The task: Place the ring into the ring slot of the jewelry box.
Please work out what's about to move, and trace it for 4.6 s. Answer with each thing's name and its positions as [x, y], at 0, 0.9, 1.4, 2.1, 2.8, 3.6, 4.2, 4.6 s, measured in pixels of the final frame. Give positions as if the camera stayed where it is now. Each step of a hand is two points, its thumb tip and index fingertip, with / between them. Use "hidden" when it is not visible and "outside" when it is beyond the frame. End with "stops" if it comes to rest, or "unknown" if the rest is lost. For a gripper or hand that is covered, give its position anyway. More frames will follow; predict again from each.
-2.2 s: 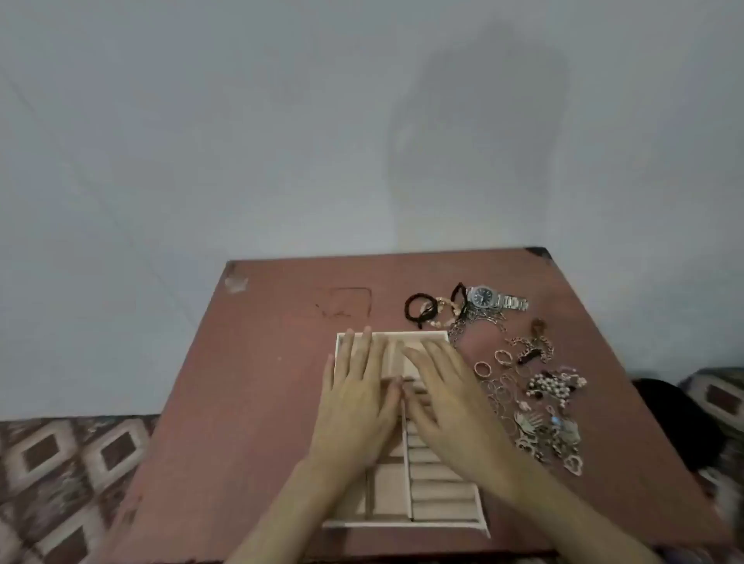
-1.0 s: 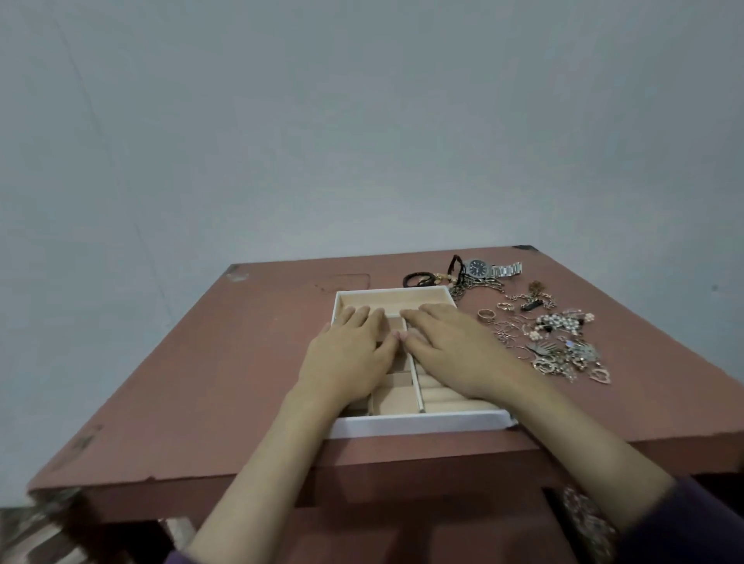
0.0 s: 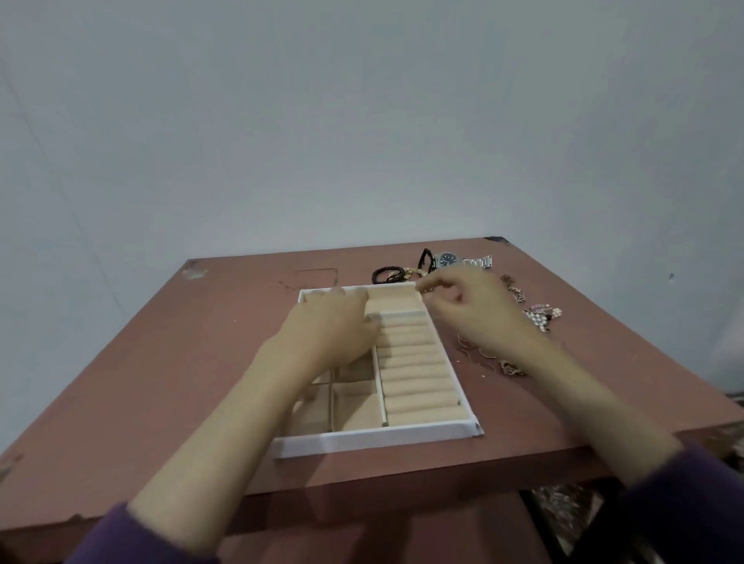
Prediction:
chunky gold band ring: [458, 299] [464, 274] [379, 294] [388, 317] stops
ornate ridged gold ring: [476, 296] [479, 284] [412, 303] [412, 317] stops
left hand: [371, 313]/[360, 302] [460, 279]/[467, 271] [373, 285]/[391, 283] [387, 305]/[401, 307] [394, 316]/[402, 311] [389, 318]/[402, 311] [389, 318]/[398, 318] [394, 302]/[403, 301]
right hand: [428, 293]/[412, 289] [479, 272]/[471, 275] [413, 293]/[409, 301] [412, 309]/[401, 307] [406, 318]/[402, 317] [406, 315]/[399, 317] [409, 312]/[399, 315] [433, 291]/[418, 292]

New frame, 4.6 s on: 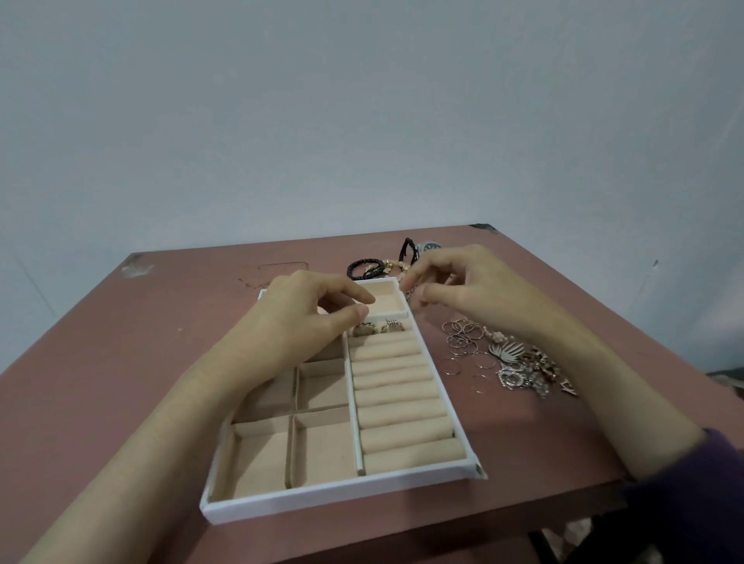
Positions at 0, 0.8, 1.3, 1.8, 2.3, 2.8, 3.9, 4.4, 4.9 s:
thin metal ring: hidden hidden hidden hidden hidden [389, 295] [370, 354] stops
thin metal ring: hidden hidden hidden [476, 305] [478, 287] [457, 285] [387, 322] [383, 346] [386, 354]
left hand: [372, 305]/[382, 303] [423, 308]/[453, 305] [430, 299]/[459, 297] [443, 302]/[459, 298] [457, 325]/[461, 312] [400, 287]/[395, 287] [376, 352]/[368, 350] [377, 350]/[375, 349] [352, 315]/[370, 317]
right hand: [418, 290]/[401, 292] [492, 297]/[477, 301] [470, 307]/[459, 303] [463, 296]/[465, 300] [474, 277]/[474, 282] [453, 284]/[450, 281] [383, 318]/[373, 311] [376, 343]/[375, 339] [380, 354]/[383, 348]

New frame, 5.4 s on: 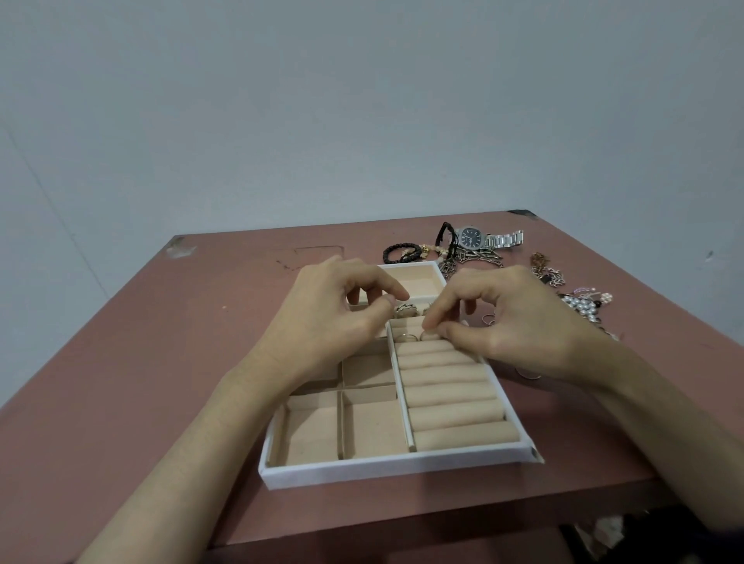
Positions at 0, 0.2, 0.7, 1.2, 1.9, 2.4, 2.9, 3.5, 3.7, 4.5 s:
thin metal ring: hidden hidden hidden hidden [512, 285] [509, 285] [443, 311] [449, 335] stops
thin metal ring: [495, 350] [495, 350] [495, 350] [495, 350] [497, 355] [496, 351] [406, 313] [411, 313] [412, 317] [421, 335]
left hand: [396, 294]/[415, 298] [395, 292]/[413, 295] [420, 288]/[431, 294] [478, 297]/[498, 294] [517, 351]/[504, 328] [506, 348]/[503, 330] [419, 297]/[423, 305] [420, 301]/[424, 306] [421, 304]/[426, 308] [428, 327]/[433, 322]
right hand: [436, 331]/[420, 330] [435, 333]/[420, 334] [486, 281]/[471, 280] [488, 338]/[476, 323] [500, 283]/[508, 280] [502, 283]/[509, 281] [438, 307]/[441, 304] [443, 336]/[443, 335] [447, 326]/[440, 329] [450, 313]/[444, 313]

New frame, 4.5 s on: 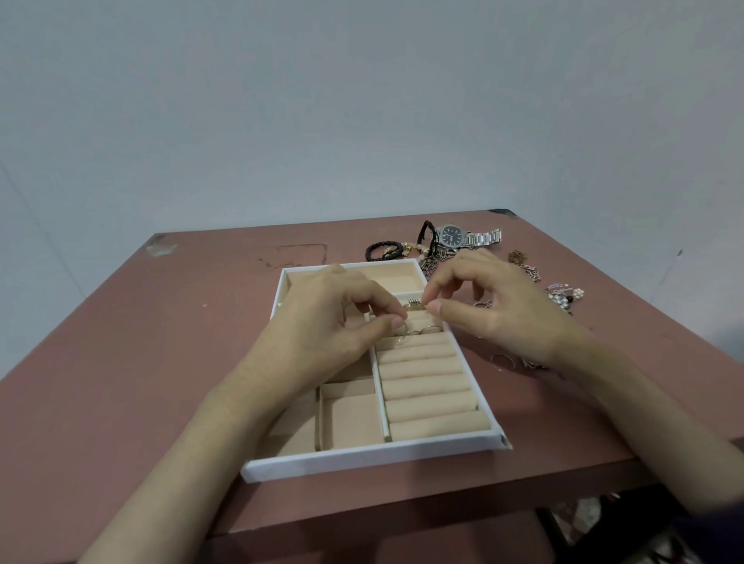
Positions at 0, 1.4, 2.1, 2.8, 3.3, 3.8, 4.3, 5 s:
thin metal ring: [399, 330] [394, 344] hidden hidden hidden [391, 346] [391, 346] hidden
thin metal ring: hidden hidden [469, 316] [466, 318] [464, 319] [420, 312] [403, 330] [412, 338]
thin metal ring: hidden hidden hidden [497, 274] [496, 273] [463, 291] [438, 330] [436, 338]
left hand: [405, 322]/[410, 318] [398, 341]/[407, 333] [455, 292]/[465, 290] [469, 312]/[471, 305] [469, 317]/[469, 307] [428, 311]/[425, 307] [412, 321]/[406, 317] [421, 334]/[417, 329]
right hand: [427, 308]/[422, 309] [446, 279]/[436, 282] [467, 325]/[480, 321] [496, 270]/[498, 276] [492, 267]/[498, 275] [456, 286]/[462, 293] [434, 320]/[442, 328] [433, 341]/[444, 345]

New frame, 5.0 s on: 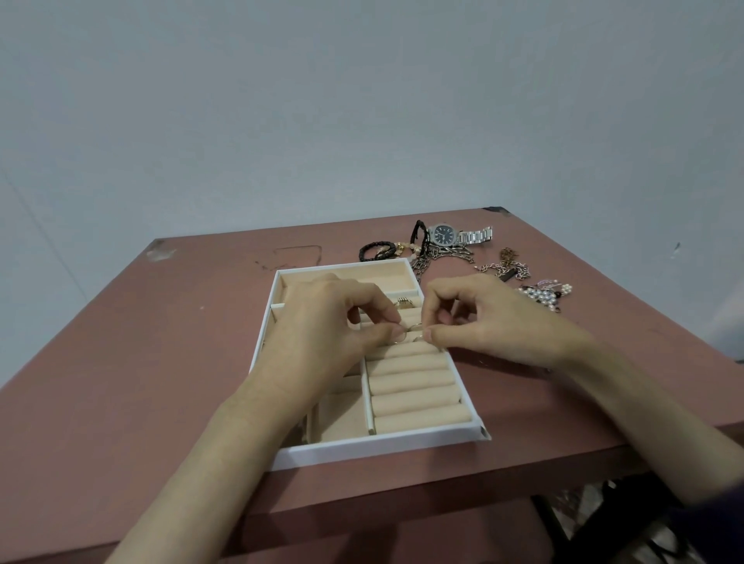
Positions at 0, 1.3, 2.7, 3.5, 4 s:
thin metal ring: hidden hidden hidden [481, 302] [401, 299]
thin metal ring: hidden hidden hidden [497, 273] [465, 283]
left hand: [407, 331]/[403, 326] [408, 336]/[413, 338] [471, 290]/[475, 288] [478, 295]/[483, 295] [402, 291]/[403, 292]
right hand: [420, 338]/[429, 342] [417, 334]/[425, 332] [476, 286]/[492, 284] [493, 258]/[494, 265] [457, 277]/[446, 273]

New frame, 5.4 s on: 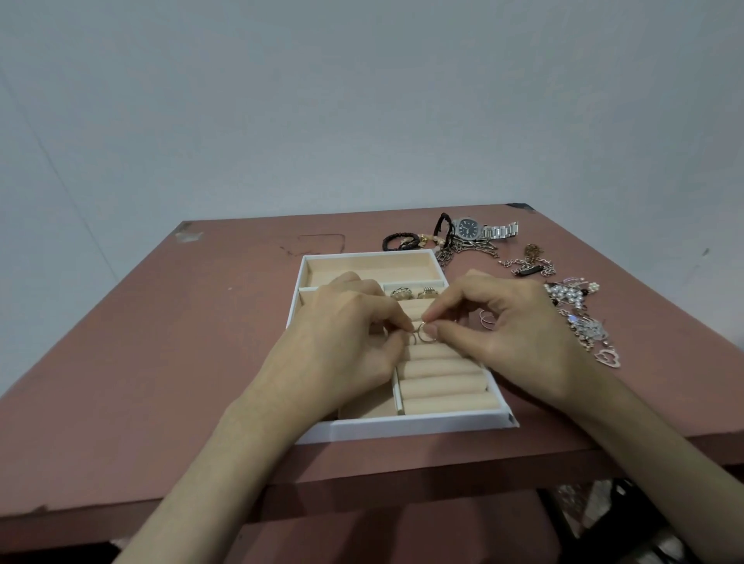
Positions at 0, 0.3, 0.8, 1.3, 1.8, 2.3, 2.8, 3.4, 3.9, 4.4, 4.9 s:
thin metal ring: hidden hidden hidden hidden [490, 294] [490, 294] [490, 294] [491, 289] [491, 277] [459, 279] [403, 319]
thin metal ring: hidden hidden hidden hidden hidden [520, 295] [520, 295] [519, 289] [513, 294] [515, 279] [452, 328]
left hand: [400, 338]/[409, 339] [404, 336]/[407, 341] [402, 334]/[402, 341] [403, 337]/[401, 347] [393, 310]/[421, 307] [478, 277]/[496, 278] [491, 299]/[486, 280] [489, 295]/[493, 287] [492, 274]/[490, 267] [460, 274]/[464, 275] [398, 316]/[399, 314]
right hand: [425, 329]/[423, 324] [424, 336]/[420, 332] [432, 333]/[422, 335] [433, 336]/[424, 339] [492, 283]/[480, 281] [520, 269]/[507, 271] [505, 292]/[511, 293] [514, 274]/[510, 280] [498, 287]/[504, 285] [505, 274]/[514, 275] [454, 319]/[464, 323]

